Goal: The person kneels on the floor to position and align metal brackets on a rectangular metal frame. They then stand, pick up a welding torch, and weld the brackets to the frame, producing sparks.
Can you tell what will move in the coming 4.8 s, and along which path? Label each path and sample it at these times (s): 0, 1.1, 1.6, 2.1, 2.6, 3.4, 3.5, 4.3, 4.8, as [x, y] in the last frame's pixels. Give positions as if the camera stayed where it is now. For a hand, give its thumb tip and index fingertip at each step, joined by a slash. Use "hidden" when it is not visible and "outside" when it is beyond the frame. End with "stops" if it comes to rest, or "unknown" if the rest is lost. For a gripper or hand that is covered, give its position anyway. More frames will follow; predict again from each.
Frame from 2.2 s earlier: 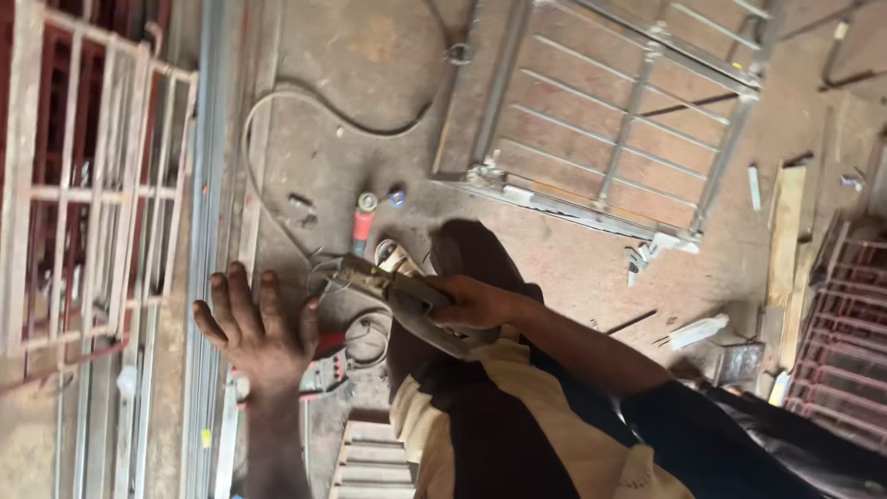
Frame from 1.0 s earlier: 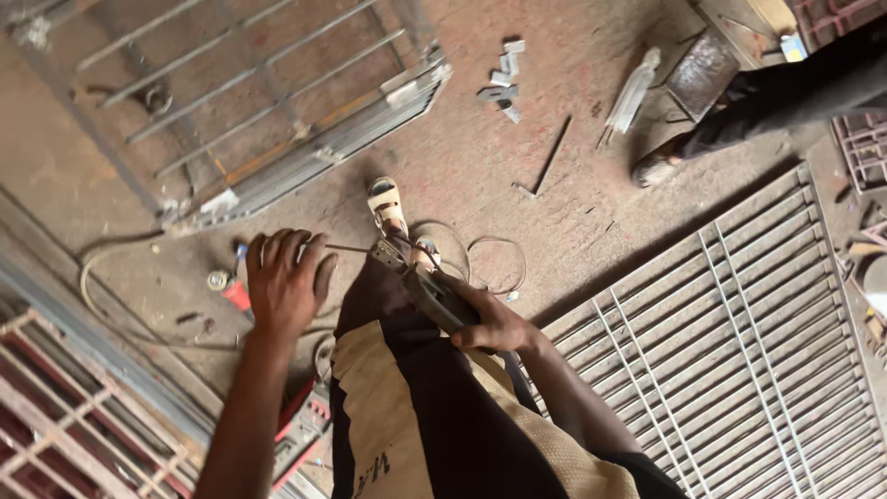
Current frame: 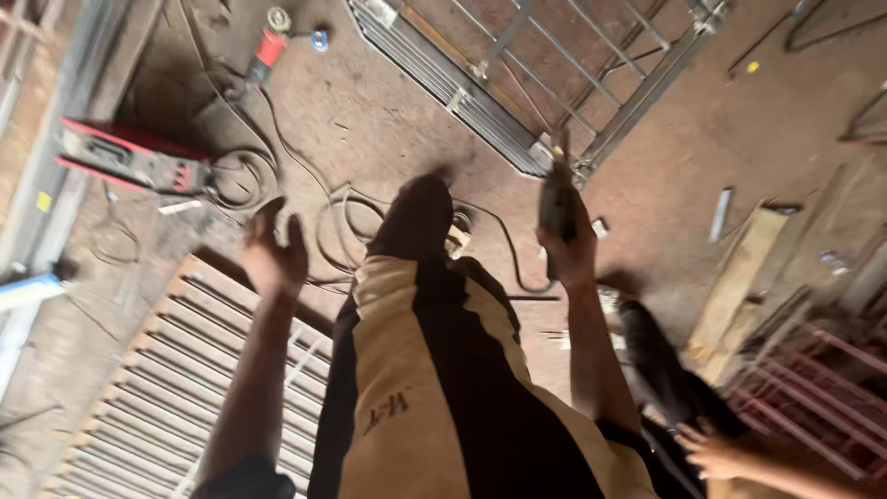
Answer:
welding electrode holder with rod: [559, 205] [318, 44] outside outside outside outside outside outside outside
left hand: [299, 221]/[288, 203] [230, 100]/[235, 93] [303, 89]/[314, 91] [309, 58]/[320, 64] [311, 62]/[321, 66] [319, 63]/[328, 64] [319, 64]/[328, 65] [319, 65]/[327, 65] [313, 62]/[321, 62]
right hand: [545, 238]/[570, 200] [294, 59]/[327, 42] outside outside outside outside outside outside outside

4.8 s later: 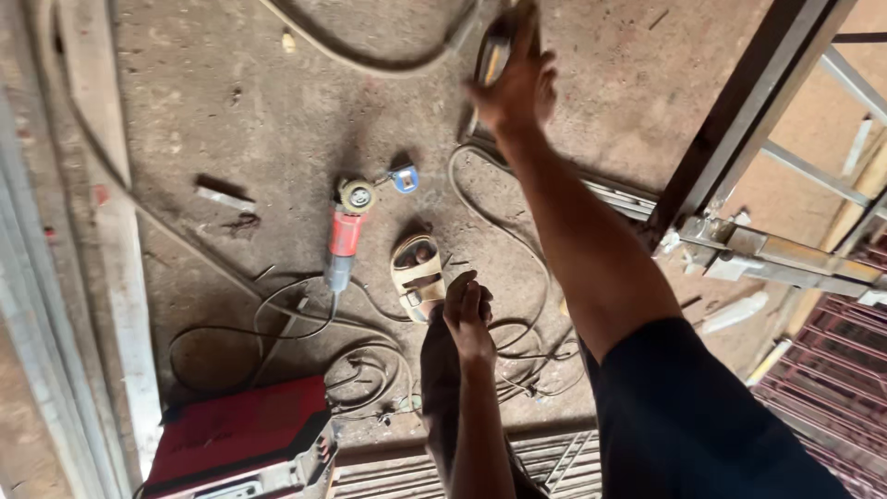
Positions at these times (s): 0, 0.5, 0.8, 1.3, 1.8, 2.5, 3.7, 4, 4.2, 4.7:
welding electrode holder with rod: [499, 53] [433, 178] [480, 130] [441, 162] [444, 161] [450, 159] [488, 221] [536, 317] [568, 333] [566, 344]
grey ground cable with metal ring end: [395, 69] [395, 69] [395, 69] [395, 69] [395, 69] [395, 69] [395, 69] [395, 69] [395, 69] [386, 166]
left hand: [474, 288]/[477, 275] [471, 312]/[470, 301] [474, 320]/[474, 309] [475, 320]/[473, 309] [479, 321]/[477, 310] [480, 321]/[479, 310] [442, 317]/[439, 307] [384, 163]/[378, 151] [415, 139]/[379, 122] [440, 78]/[433, 77]
right hand: [469, 87]/[544, 8] [435, 231]/[431, 144] [454, 122]/[465, 122] [429, 208]/[449, 131] [432, 201]/[446, 133] [442, 179]/[443, 153] [459, 268]/[500, 209] [515, 352]/[540, 300] [546, 378]/[570, 328] [548, 379]/[580, 328]

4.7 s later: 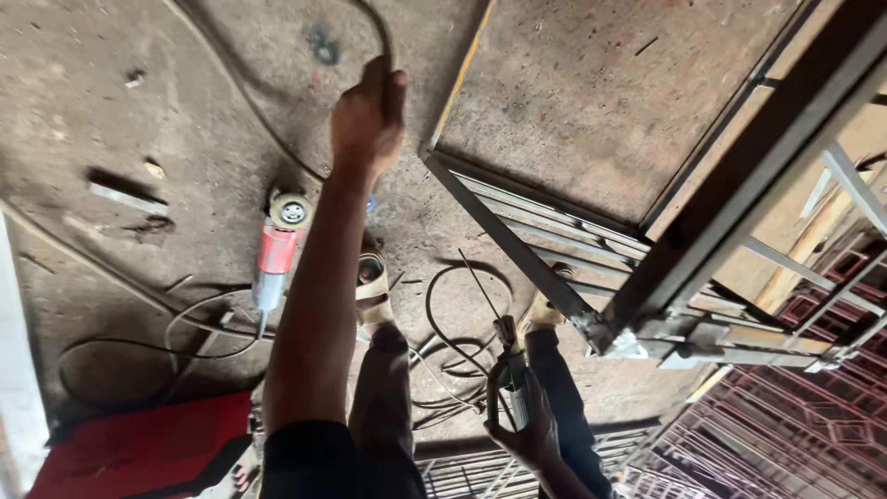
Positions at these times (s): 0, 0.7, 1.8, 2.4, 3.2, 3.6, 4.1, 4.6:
welding electrode holder with rod: [513, 385] [526, 382] [622, 432] [695, 495] outside outside outside [808, 464]
grey ground cable with metal ring end: [323, 177] [346, 181] [321, 199] stops
left hand: [396, 81]/[388, 77] [440, 120]/[429, 124] [371, 421]/[364, 421] outside outside outside outside [761, 378]/[831, 342]
right hand: [490, 422]/[529, 370] [501, 403]/[545, 358] [601, 461]/[615, 428] [732, 484]/[698, 468] outside outside outside [797, 491]/[806, 455]

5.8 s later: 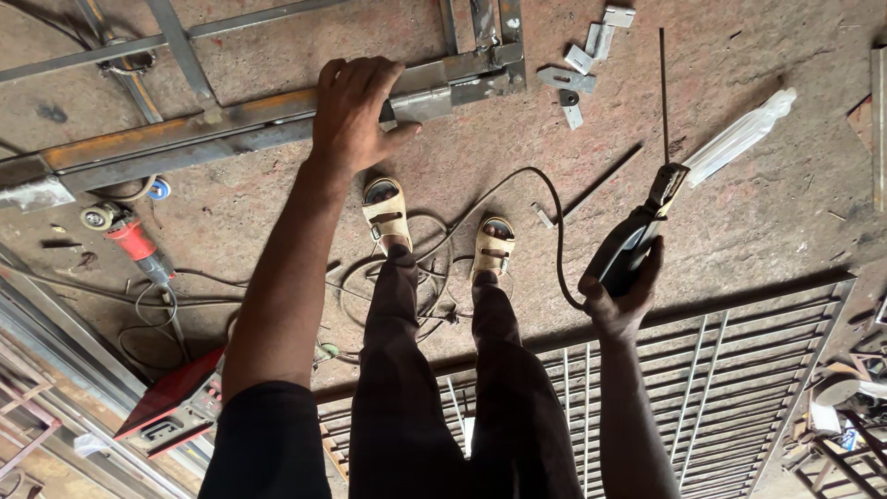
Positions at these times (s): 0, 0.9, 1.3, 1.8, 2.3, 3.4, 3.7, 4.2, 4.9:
welding electrode holder with rod: [631, 247] [631, 252] [619, 274] [626, 283] [584, 268] [554, 236] stops
left hand: [414, 131]/[397, 65] [424, 128]/[397, 59] [413, 106]/[398, 81] [411, 101]/[396, 90] [409, 102]/[401, 85] stops
right hand: [591, 287]/[655, 242] [590, 296]/[655, 243] [579, 325]/[644, 262] [585, 334]/[646, 273] [551, 324]/[609, 258] [523, 299]/[576, 218] [527, 299]/[572, 217] [530, 290]/[578, 220] [525, 296]/[582, 219]

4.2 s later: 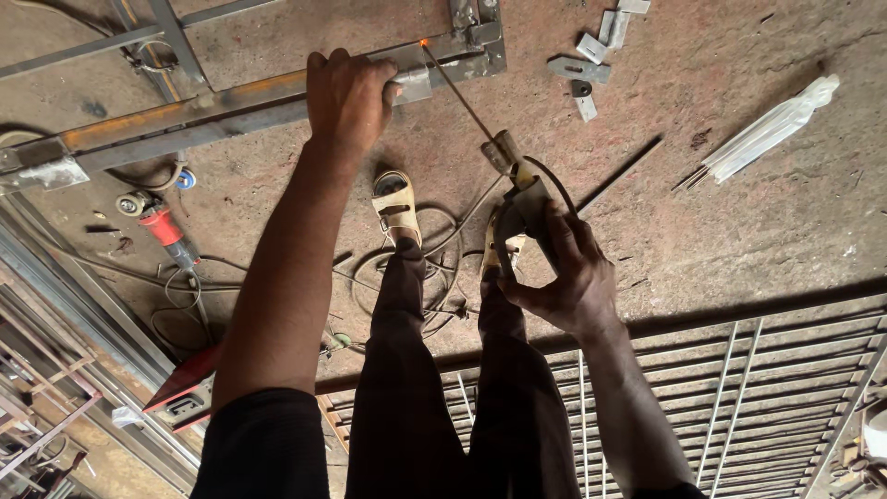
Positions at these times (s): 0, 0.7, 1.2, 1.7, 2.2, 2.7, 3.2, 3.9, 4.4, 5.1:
welding electrode holder with rod: [532, 219] [533, 218] [531, 217] [536, 215] [578, 214] [554, 232] [559, 242] stops
left hand: [393, 83]/[388, 70] [394, 84]/[387, 67] [392, 83]/[377, 78] [385, 78]/[366, 68] [394, 89]/[385, 72] [395, 88]/[387, 66] [393, 110]/[348, 51] [397, 113]/[363, 48] [376, 89]/[367, 71] [375, 89]/[364, 74]
right hand: [506, 272]/[555, 200] [501, 278]/[563, 201] [493, 279]/[539, 195] [502, 279]/[542, 190] [536, 270]/[589, 199] [520, 293]/[579, 214] [530, 300]/[586, 225] [526, 298]/[585, 221] [526, 308]/[584, 232] [524, 307]/[578, 225]

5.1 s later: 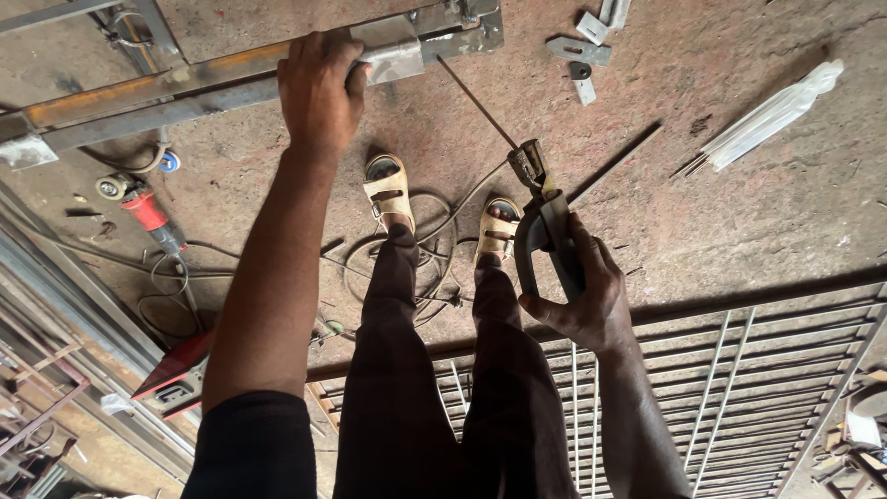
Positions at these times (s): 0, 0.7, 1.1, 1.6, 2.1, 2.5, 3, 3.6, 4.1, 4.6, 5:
welding electrode holder with rod: [552, 236] [547, 233] [545, 231] [564, 219] [554, 201] [551, 224] [550, 241] [547, 241] [548, 239] [544, 233] [543, 233]
left hand: [366, 68]/[354, 52] [364, 70]/[351, 49] [364, 66]/[354, 50] [369, 70]/[358, 55] [367, 71]/[364, 59] [370, 63]/[360, 59] [359, 64]/[353, 58] [385, 104]/[350, 10] [384, 93]/[356, 20] [378, 82]/[357, 27] [375, 82]/[356, 28]
right hand: [520, 299]/[578, 214] [517, 297]/[571, 209] [514, 297]/[571, 209] [533, 280]/[596, 203] [518, 265]/[589, 189] [521, 283]/[586, 210] [521, 309]/[579, 226] [519, 309]/[577, 224] [517, 303]/[577, 223] [516, 299]/[572, 216] [515, 297]/[571, 216]

